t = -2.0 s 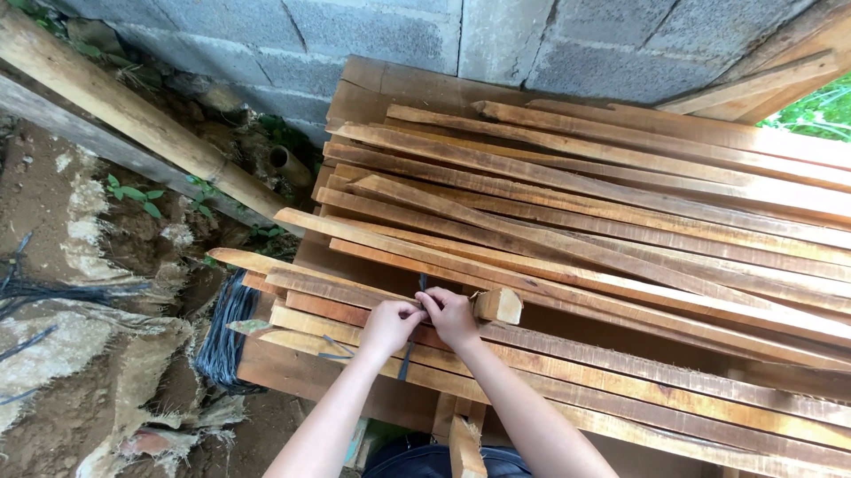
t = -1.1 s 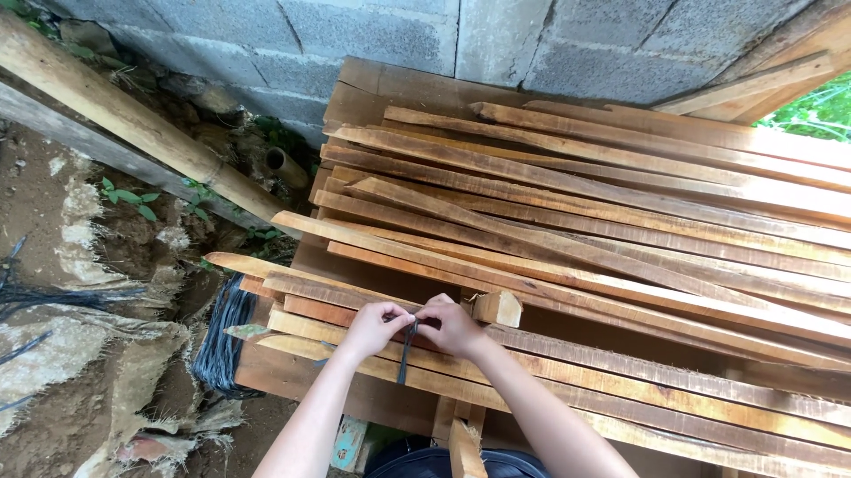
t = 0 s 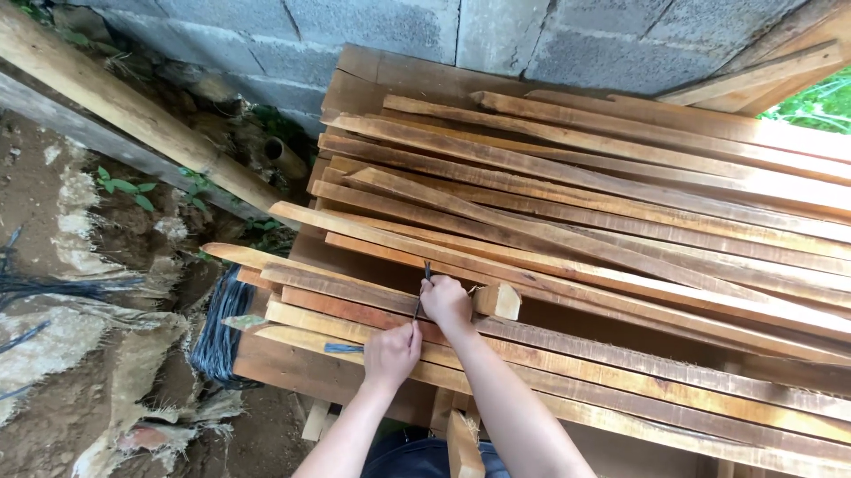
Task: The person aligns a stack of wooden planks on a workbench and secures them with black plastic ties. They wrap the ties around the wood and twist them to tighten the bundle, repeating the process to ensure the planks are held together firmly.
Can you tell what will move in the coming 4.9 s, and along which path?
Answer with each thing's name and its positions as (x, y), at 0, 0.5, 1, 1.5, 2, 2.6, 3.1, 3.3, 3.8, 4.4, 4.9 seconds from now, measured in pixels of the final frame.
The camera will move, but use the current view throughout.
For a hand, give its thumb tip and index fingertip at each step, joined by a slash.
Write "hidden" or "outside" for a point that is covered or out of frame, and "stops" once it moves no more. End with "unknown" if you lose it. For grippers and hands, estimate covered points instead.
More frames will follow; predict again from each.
left hand: (416, 323)/(410, 341) (415, 311)/(407, 330) (417, 293)/(416, 297) (419, 281)/(411, 295) (412, 302)/(413, 318) (420, 326)/(417, 331) (421, 324)/(416, 331) (420, 324)/(414, 329) (422, 320)/(415, 326) (411, 326)/(409, 340) (418, 341)/(418, 364)
right hand: (424, 278)/(428, 288) (421, 286)/(427, 290) (423, 283)/(432, 295) (427, 278)/(438, 289) (420, 287)/(417, 301) (418, 300)/(416, 309) (413, 288)/(412, 304) (406, 301)/(417, 315) (413, 307)/(414, 309) (424, 291)/(421, 302) (414, 290)/(409, 299)

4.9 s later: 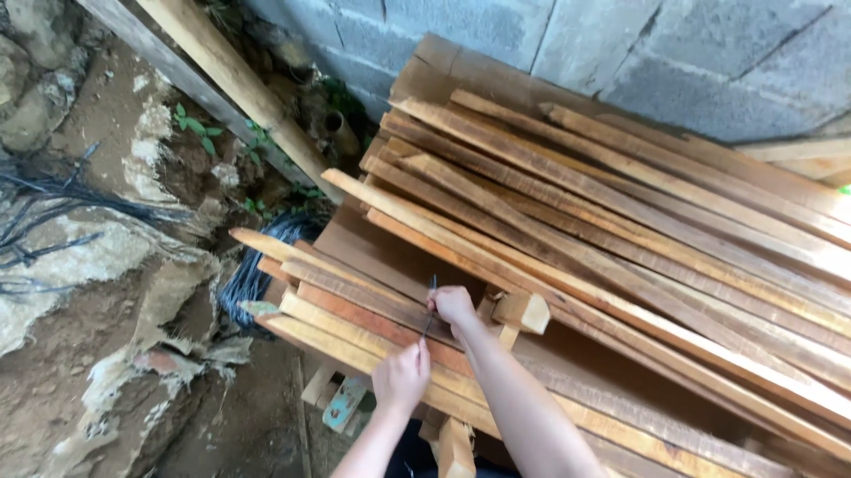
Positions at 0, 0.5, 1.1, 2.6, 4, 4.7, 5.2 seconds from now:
left hand: (424, 342)/(418, 364) (419, 344)/(415, 368) (415, 352)/(408, 373) (420, 315)/(419, 316) (426, 308)/(424, 313) (422, 301)/(417, 304) (433, 300)/(422, 301)
right hand: (431, 290)/(425, 297) (435, 300)/(436, 306) (435, 280)/(429, 291) (429, 300)/(430, 309) (436, 311)/(436, 307) (448, 341)/(458, 346) (439, 298)/(437, 303)

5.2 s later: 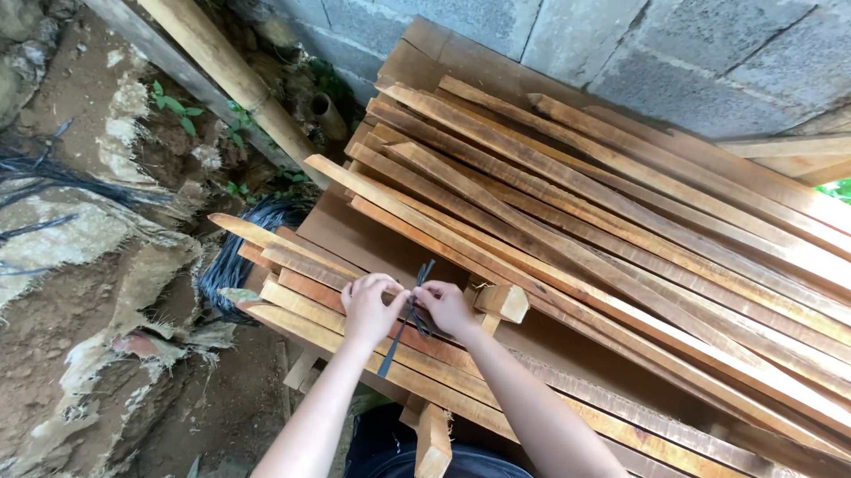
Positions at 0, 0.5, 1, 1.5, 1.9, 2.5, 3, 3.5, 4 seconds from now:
bundle of wooden planks: (545, 405) (545, 405) (545, 405) (545, 398) (545, 404) (550, 411) (553, 415) stops
left hand: (408, 294)/(398, 296) (415, 307)/(410, 308) (408, 315)/(392, 294) (363, 339)/(375, 350) (368, 330)/(376, 337) (368, 336)/(383, 341) (364, 342)/(380, 344) (339, 359)/(346, 355) (294, 336)/(295, 341)
right hand: (416, 292)/(414, 297) (419, 277)/(414, 287) (440, 287)/(440, 281) (397, 322)/(434, 314) (396, 327)/(417, 311) (395, 329)/(414, 303) (393, 328)/(412, 316) (398, 303)/(422, 287) (300, 297)/(347, 273)

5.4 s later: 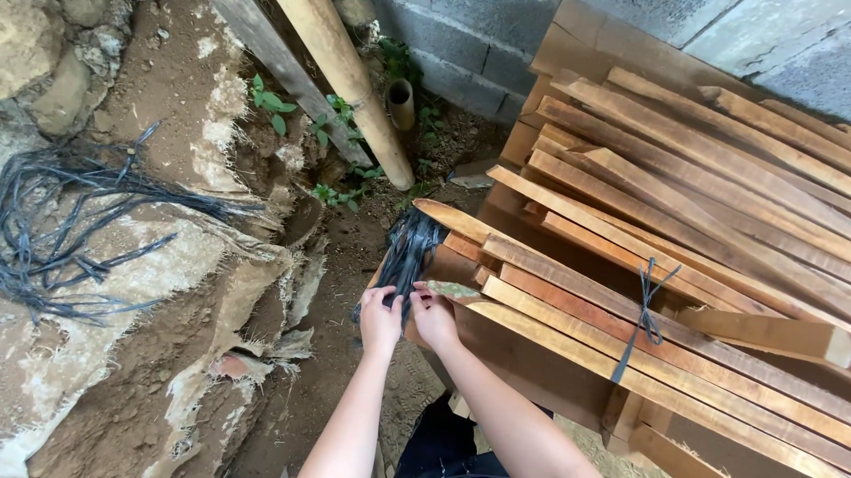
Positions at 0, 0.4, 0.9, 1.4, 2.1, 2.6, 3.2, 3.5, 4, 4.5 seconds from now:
black plastic tie: hidden (409, 273) (428, 308) (628, 329) (783, 417) (805, 428) outside outside outside outside
bundle of wooden planks: (791, 418) (791, 418) (791, 418) (791, 418) (825, 442) (806, 435) (840, 439) (842, 450) (803, 427) (815, 435)
left hand: (398, 296)/(392, 290) (407, 300)/(406, 298) (410, 299)/(406, 294) (495, 331)/(485, 320) (646, 397)/(640, 341) (645, 390)/(635, 334) outside/(836, 399) (774, 471)/(817, 400) outside/(850, 388) outside/(837, 419)
right hand: (414, 296)/(413, 289) (404, 284)/(404, 290) (434, 325)/(435, 334) (627, 342)/(623, 335) (725, 432)/(784, 374) (729, 443)/(784, 373) outside outside outside (835, 469)/(772, 452)

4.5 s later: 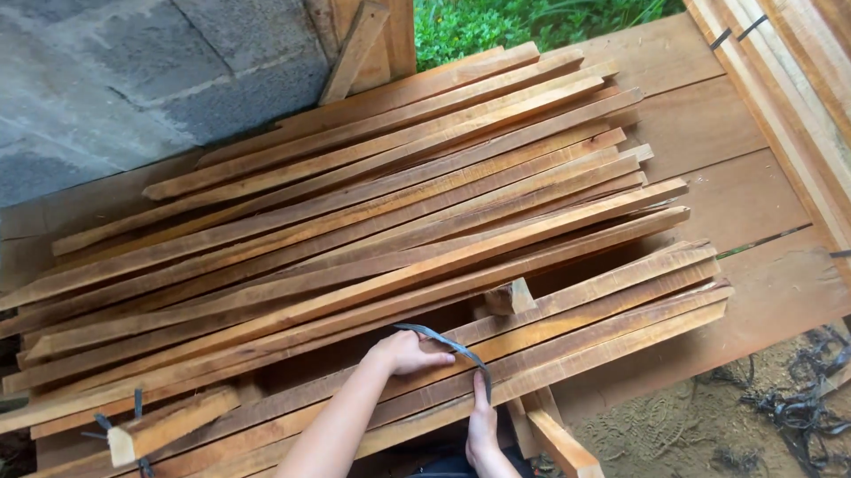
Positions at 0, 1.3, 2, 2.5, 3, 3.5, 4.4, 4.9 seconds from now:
black plastic tie: (476, 361) (477, 344) (477, 348) (450, 321) (460, 446) (458, 414) (462, 422) (456, 402)
bundle of wooden planks: (379, 402) (386, 411) (365, 413) (368, 402) stops
left hand: (452, 364)/(440, 345) (448, 432)/(431, 340) (445, 425)/(432, 335) (446, 425)/(433, 335) (440, 423)/(427, 333) (445, 428)/(429, 335) (443, 330)/(436, 333) (442, 321)/(434, 330)
right hand: (481, 375)/(475, 379) (492, 371)/(479, 371) (469, 429)/(509, 397) (448, 326)/(454, 317) (473, 448)/(473, 446) (462, 386)/(461, 377) (468, 394)/(463, 389) (459, 409)/(459, 418)

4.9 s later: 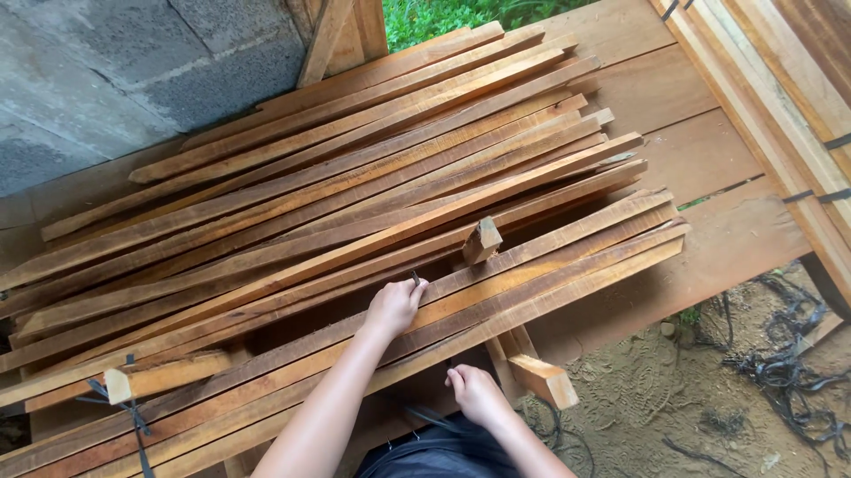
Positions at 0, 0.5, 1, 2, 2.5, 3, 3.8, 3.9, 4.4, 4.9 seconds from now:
black plastic tie: (447, 362) (437, 302) (416, 269) (412, 282) (419, 283) (422, 279) (418, 284) stops
right hand: (450, 369)/(451, 379) (438, 274)/(419, 278) (420, 264)/(416, 262) (425, 289)/(425, 292) (430, 288)/(428, 288) (429, 287)/(424, 287) (434, 296)/(429, 285) (433, 294)/(433, 291) (425, 298)/(426, 288) (426, 291)/(424, 286)

